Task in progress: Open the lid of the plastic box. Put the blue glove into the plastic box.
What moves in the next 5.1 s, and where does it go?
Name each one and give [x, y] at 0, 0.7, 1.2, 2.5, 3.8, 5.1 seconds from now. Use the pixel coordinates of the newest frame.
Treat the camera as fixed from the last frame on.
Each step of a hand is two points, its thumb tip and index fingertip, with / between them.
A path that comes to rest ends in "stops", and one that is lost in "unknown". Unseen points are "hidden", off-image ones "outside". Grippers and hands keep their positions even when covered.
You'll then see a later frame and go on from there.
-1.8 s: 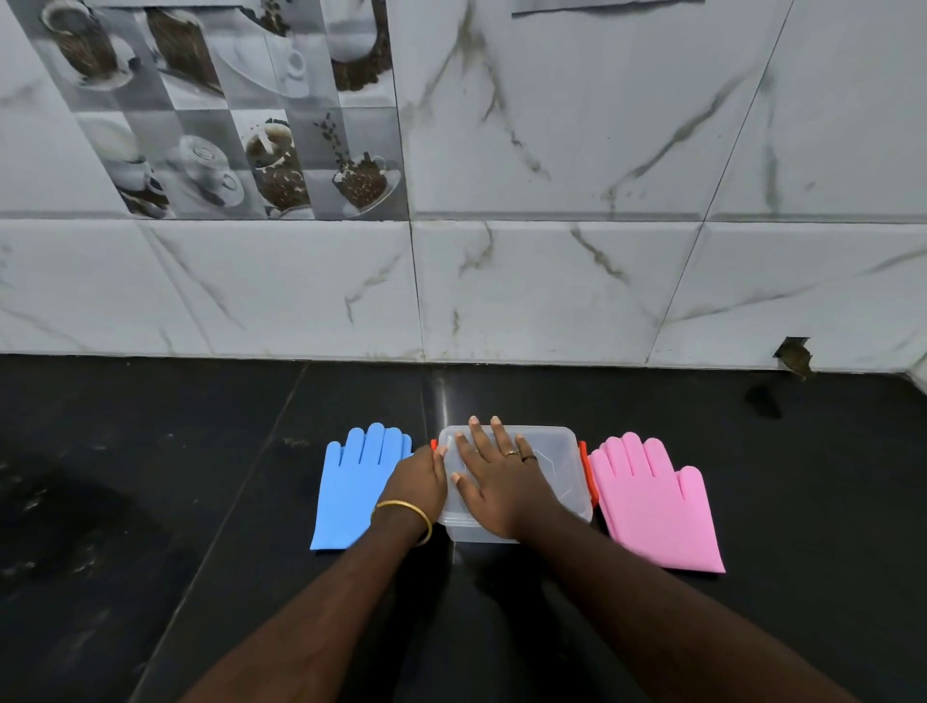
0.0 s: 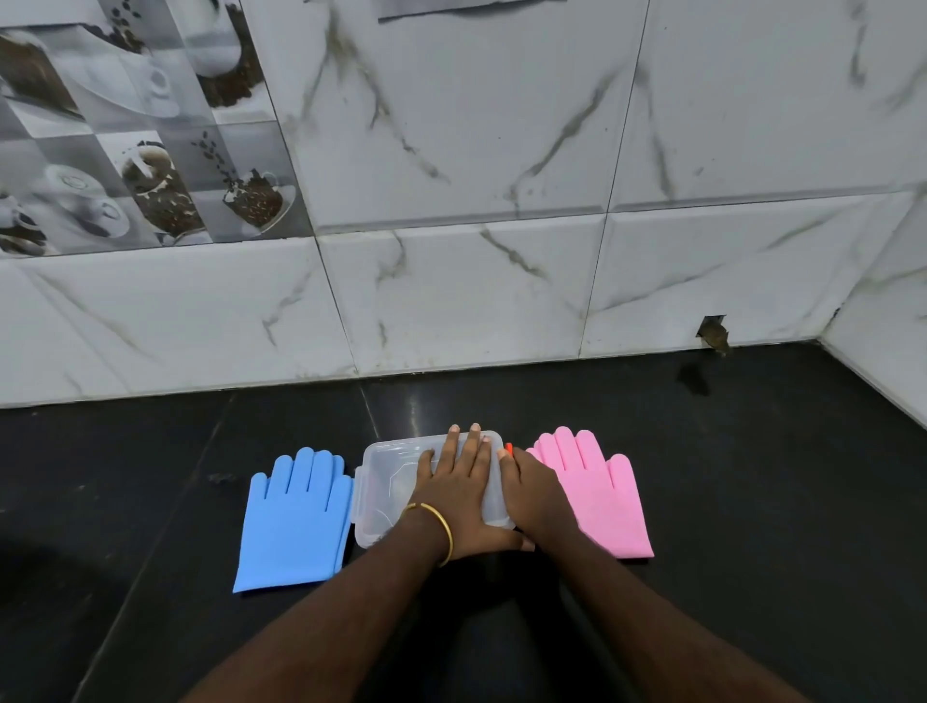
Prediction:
clear plastic lid: [433, 487] [433, 487] [433, 487] [426, 484] [445, 354] [437, 425]
left hand: [529, 535]/[490, 435] [530, 537]/[490, 436] [410, 426]/[386, 404] [362, 511]/[370, 504] [375, 396]/[376, 389] [350, 420]/[341, 433]
right hand: [489, 452]/[510, 448] [509, 486]/[509, 501] [495, 458]/[515, 431] [356, 548]/[343, 468] [472, 344]/[493, 300] [462, 378]/[496, 380]

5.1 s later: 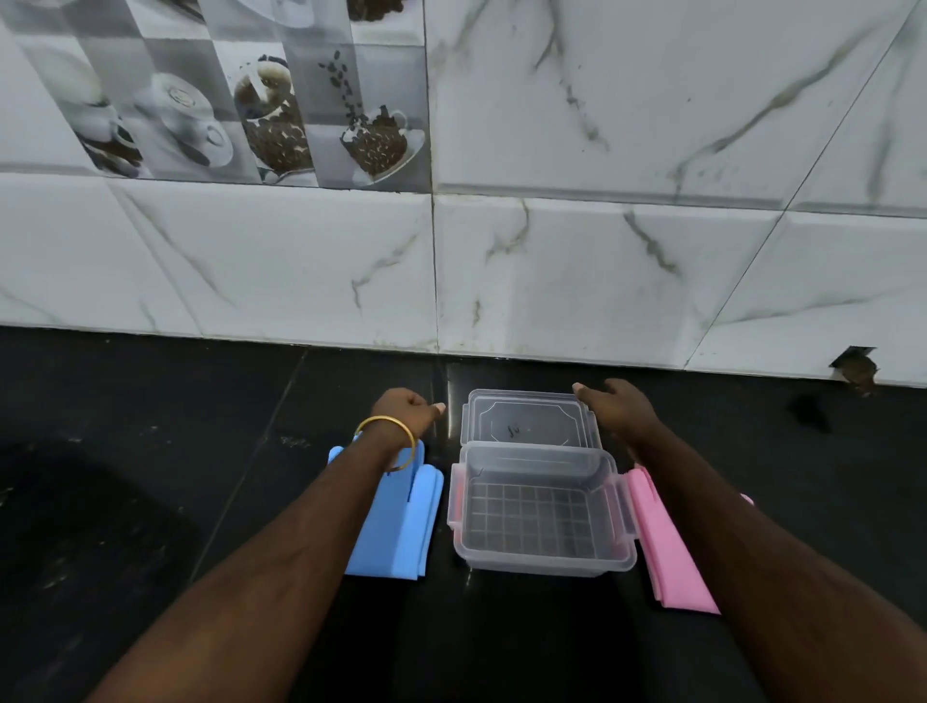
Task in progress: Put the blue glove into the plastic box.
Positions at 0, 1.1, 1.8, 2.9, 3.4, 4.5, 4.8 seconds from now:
blue rubber glove: [394, 517] [378, 509] [461, 378] [563, 458] [541, 486] [529, 510] [536, 522]
left hand: [442, 407]/[431, 420] [375, 503]/[358, 493] [464, 364]/[450, 350] [526, 409]/[533, 418] [523, 497]/[518, 477] [525, 524]/[505, 503] [532, 495]/[536, 477]
right hand: [575, 381]/[605, 386] [464, 408]/[501, 374] [499, 377]/[483, 361] [602, 448]/[589, 431] [582, 495]/[590, 444] [539, 531]/[545, 510] [563, 523]/[537, 497]

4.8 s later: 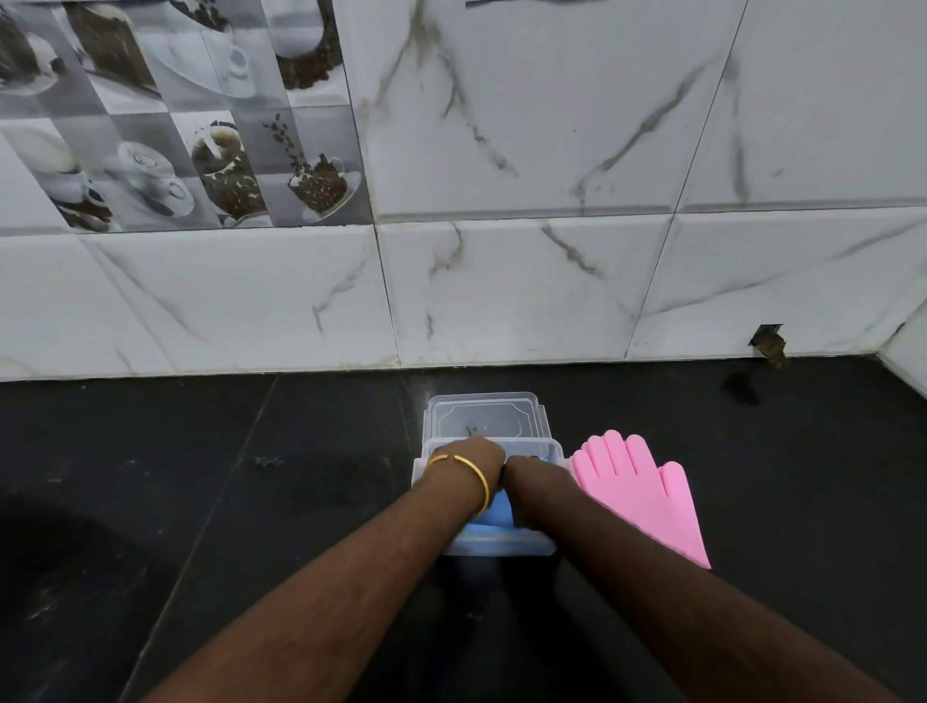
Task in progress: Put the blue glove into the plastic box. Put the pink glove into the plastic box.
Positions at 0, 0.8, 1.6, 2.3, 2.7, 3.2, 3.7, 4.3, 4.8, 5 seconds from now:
pink rubber glove: [642, 496] [642, 496] [642, 496] [639, 495] [652, 474] [691, 444] [625, 358] [497, 403] [519, 416] [503, 431]
left hand: [479, 477]/[485, 462] [480, 528]/[477, 468] [638, 505]/[621, 476] [660, 549]/[654, 531] [666, 509]/[658, 476] [746, 521]/[731, 507] [553, 405]/[607, 440] [434, 349]/[501, 347] [493, 333]/[521, 365] [487, 385]/[488, 403]
right hand: [514, 502]/[492, 483] [502, 501]/[488, 468] [651, 438]/[655, 424] [689, 522]/[693, 541] [698, 481]/[663, 490] [713, 454]/[674, 459] [666, 367]/[630, 362] [534, 408]/[518, 419] [523, 410]/[510, 420] [519, 425]/[521, 416]

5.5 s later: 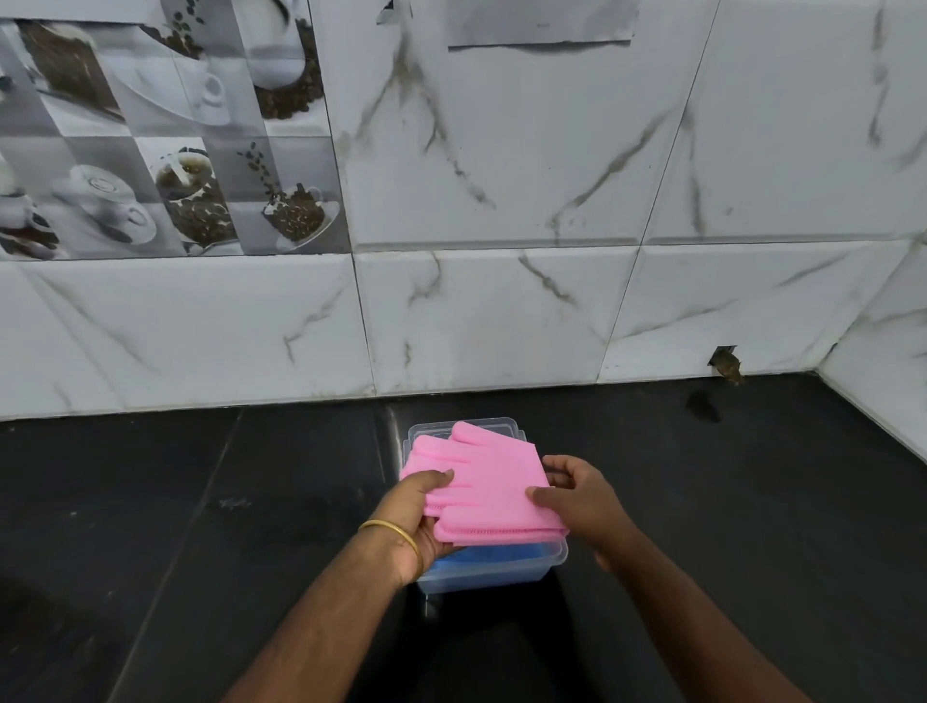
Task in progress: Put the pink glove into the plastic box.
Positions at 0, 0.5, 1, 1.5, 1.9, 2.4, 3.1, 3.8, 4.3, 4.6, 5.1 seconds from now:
pink rubber glove: [484, 487] [486, 506] [480, 519] [489, 524] [492, 525] [487, 528] [481, 523] [486, 524] [482, 525] stops
left hand: [458, 483]/[460, 484] [456, 522]/[464, 509] [453, 535]/[474, 526] [475, 520]/[481, 485] [472, 560]/[469, 487] [466, 563]/[469, 492] [465, 547]/[467, 533] [468, 564]/[466, 500] [464, 569]/[467, 493] [456, 562]/[468, 498] [450, 556]/[465, 500]
right hand: [530, 492]/[540, 465] [516, 504]/[498, 463] [518, 503]/[497, 490] [519, 521]/[488, 484] [527, 542]/[479, 485] [501, 511]/[484, 487] [462, 548]/[467, 526] [514, 523]/[484, 486] [510, 522]/[480, 489] [506, 503]/[484, 494] [503, 508]/[475, 496]

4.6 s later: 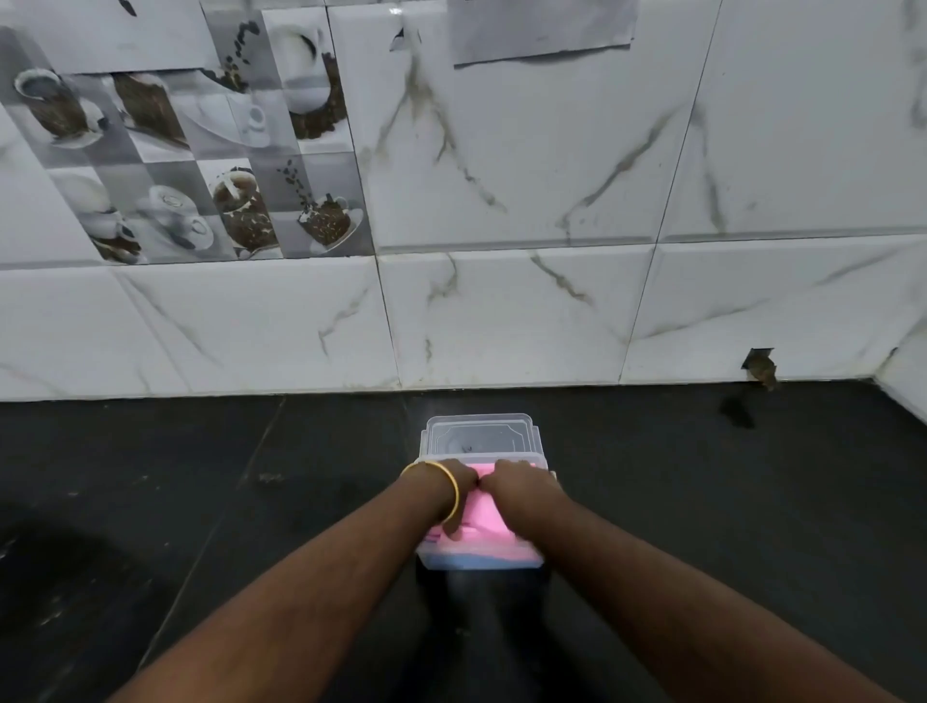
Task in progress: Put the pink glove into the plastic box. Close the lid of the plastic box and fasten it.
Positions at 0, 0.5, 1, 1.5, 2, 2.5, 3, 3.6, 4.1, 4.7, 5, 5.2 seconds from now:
clear plastic lid: [481, 442] [481, 442] [481, 442] [481, 442] [480, 441] [478, 383] [477, 381] [479, 506] [480, 502] [477, 489] stops
pink rubber glove: [482, 510] [473, 511] [477, 501] [479, 491] stops
left hand: [453, 540]/[472, 484] [449, 534]/[469, 486] [465, 532]/[475, 516] [446, 485]/[464, 493] [416, 456]/[425, 458] [414, 369]/[420, 389] [408, 389]/[398, 385] [408, 526]/[398, 513] [410, 516]/[403, 503] [475, 481]/[454, 433] [473, 474]/[457, 432] [474, 473]/[459, 432]
right hand: [503, 489]/[486, 481] [502, 494]/[478, 482] [493, 537]/[483, 520] [499, 486]/[480, 474] [529, 444]/[543, 439] [534, 384]/[533, 372] [548, 369]/[564, 367] [544, 504]/[561, 489] [540, 502]/[552, 480] [484, 474]/[498, 427] [483, 469]/[490, 429] [484, 470]/[490, 430]

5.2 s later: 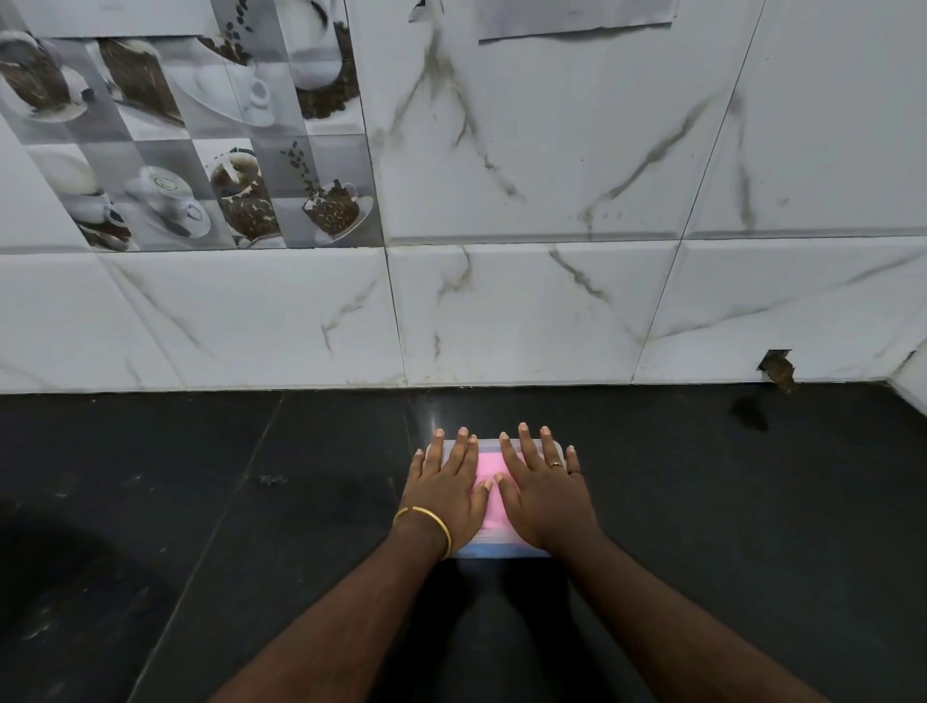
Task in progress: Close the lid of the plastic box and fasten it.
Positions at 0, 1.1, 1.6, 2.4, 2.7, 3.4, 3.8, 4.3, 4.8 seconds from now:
clear plastic box with red latches: [494, 506] [494, 506] [494, 506] [494, 506] [494, 506] [494, 506] [500, 504] [493, 462] [491, 404]
clear plastic lid: [494, 490] [498, 489] [498, 489] [498, 489] [498, 489] [498, 489] [500, 489] [492, 449] [491, 392]
blue rubber glove: [492, 549] [492, 549] [492, 549] [492, 549] [492, 549] [492, 549] [504, 550] [491, 493] [485, 414]
pink rubber glove: [494, 493] [494, 493] [494, 493] [494, 493] [494, 493] [494, 493] [502, 492] [493, 448] [491, 387]
left hand: [491, 479]/[473, 435] [443, 483]/[444, 492] [435, 473]/[423, 464] [534, 531]/[505, 429] [533, 532]/[504, 437] [534, 531]/[505, 440] [458, 536]/[414, 484] [454, 482]/[429, 467] [457, 416]/[435, 413]
right hand: [501, 475]/[506, 433] [456, 476]/[453, 441] [453, 479]/[454, 441] [566, 458]/[593, 460] [554, 479]/[544, 504] [560, 475]/[565, 490] [551, 535]/[586, 489] [538, 485]/[561, 472] [525, 416]/[549, 413]

